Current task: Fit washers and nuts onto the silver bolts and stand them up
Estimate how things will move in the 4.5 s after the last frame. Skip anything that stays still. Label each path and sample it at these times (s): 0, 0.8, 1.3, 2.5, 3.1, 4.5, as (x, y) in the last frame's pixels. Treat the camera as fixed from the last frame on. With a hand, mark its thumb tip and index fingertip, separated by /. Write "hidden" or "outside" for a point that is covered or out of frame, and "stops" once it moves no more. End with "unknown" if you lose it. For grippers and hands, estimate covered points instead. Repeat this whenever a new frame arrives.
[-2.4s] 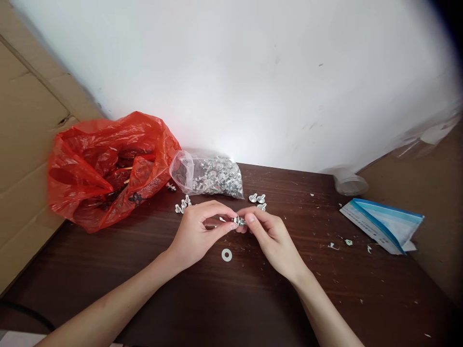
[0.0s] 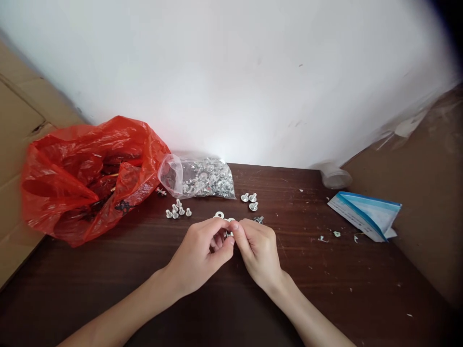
silver bolt with washer and nut: (229, 233) (231, 236) (231, 236) (239, 231) (231, 224) (233, 226)
left hand: (230, 238)/(231, 240) (232, 242)/(235, 241) (230, 239)/(232, 243) (235, 236)/(239, 227) (229, 229)/(227, 221) (232, 231)/(232, 217)
right hand: (232, 225)/(235, 247) (235, 224)/(235, 245) (236, 222)/(239, 245) (247, 218)/(253, 244) (233, 223)/(235, 232) (238, 222)/(242, 244)

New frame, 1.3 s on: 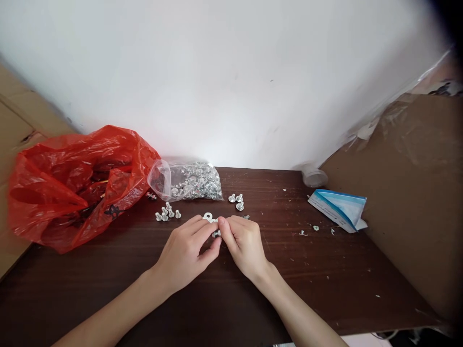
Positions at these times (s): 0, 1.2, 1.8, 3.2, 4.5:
silver bolt with washer and nut: (217, 233) (224, 228) (217, 222) (217, 224) (252, 209)
left hand: (215, 236)/(218, 240) (220, 233)/(224, 225) (214, 227)/(214, 220) (216, 228)/(217, 216) (240, 329)/outside
right hand: (221, 220)/(225, 242) (230, 215)/(237, 240) (218, 221)/(221, 230) (222, 220)/(227, 241) (254, 203)/(260, 220)

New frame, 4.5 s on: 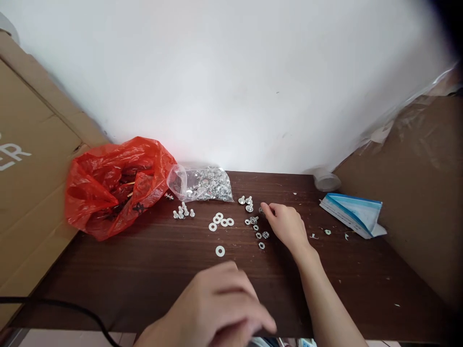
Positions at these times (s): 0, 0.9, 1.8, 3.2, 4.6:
silver bolt with washer and nut: (261, 209) (247, 209) (238, 213) (241, 215) (237, 220)
left hand: (248, 301)/(272, 322) (243, 215)/(248, 208) (237, 213)/(239, 206) (240, 218)/(242, 212) (240, 224)/(244, 219)
right hand: (263, 203)/(270, 220) (252, 207)/(253, 224) (245, 211)/(241, 206) (245, 212)/(245, 227) (242, 213)/(243, 232)

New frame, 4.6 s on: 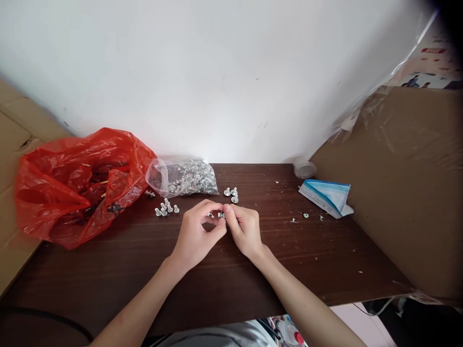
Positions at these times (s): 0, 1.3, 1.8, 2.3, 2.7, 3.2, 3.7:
silver bolt with washer and nut: (221, 215) (247, 200) (250, 202) (248, 202) (256, 192) (226, 206) (218, 210)
right hand: (225, 208)/(228, 226) (255, 192)/(251, 218) (256, 193)/(253, 218) (254, 191)/(253, 218) (258, 188)/(259, 199) (229, 208)/(232, 205) (222, 216)/(220, 207)

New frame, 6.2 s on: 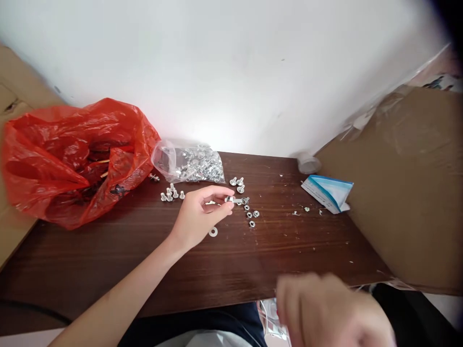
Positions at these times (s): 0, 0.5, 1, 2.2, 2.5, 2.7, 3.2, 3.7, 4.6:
silver bolt with washer and nut: (231, 200) (223, 197) (229, 196) (236, 205) (236, 210) (239, 205) (246, 194) (251, 185) (230, 202)
left hand: (236, 205)/(235, 196) (228, 202)/(225, 193) (230, 198)/(225, 193) (234, 209)/(234, 206) (232, 211)/(239, 214) (232, 212)/(243, 216) (217, 197)/(227, 192) (221, 195)/(225, 192) (228, 205)/(228, 199)

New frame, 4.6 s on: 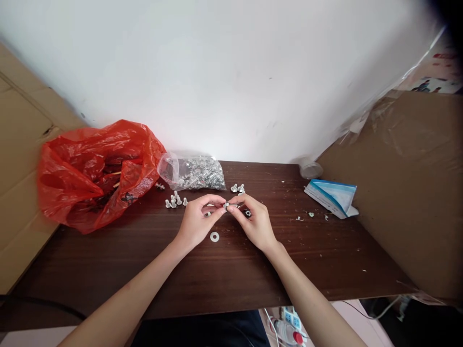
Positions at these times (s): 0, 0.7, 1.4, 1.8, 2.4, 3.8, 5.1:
silver bolt with washer and nut: (226, 205) (237, 215) (252, 200) (258, 194) (253, 195) (252, 196) hidden
silver bolt: (185, 201) (185, 201) hidden hidden hidden (212, 205) (219, 195)
flat silver washer: (212, 204) (212, 204) (212, 204) (212, 204) (212, 204) hidden (221, 191)
left hand: (227, 209)/(226, 203) (231, 215)/(237, 214) (199, 200)/(214, 193) (189, 206)/(205, 200) (184, 208)/(204, 200) (211, 206)/(218, 205) (222, 198)/(216, 192)
right hand: (229, 207)/(229, 206) (236, 202)/(240, 220) (257, 189)/(262, 200) (258, 193)/(259, 194) (256, 193)/(252, 191) (212, 207)/(208, 208) (228, 194)/(222, 192)

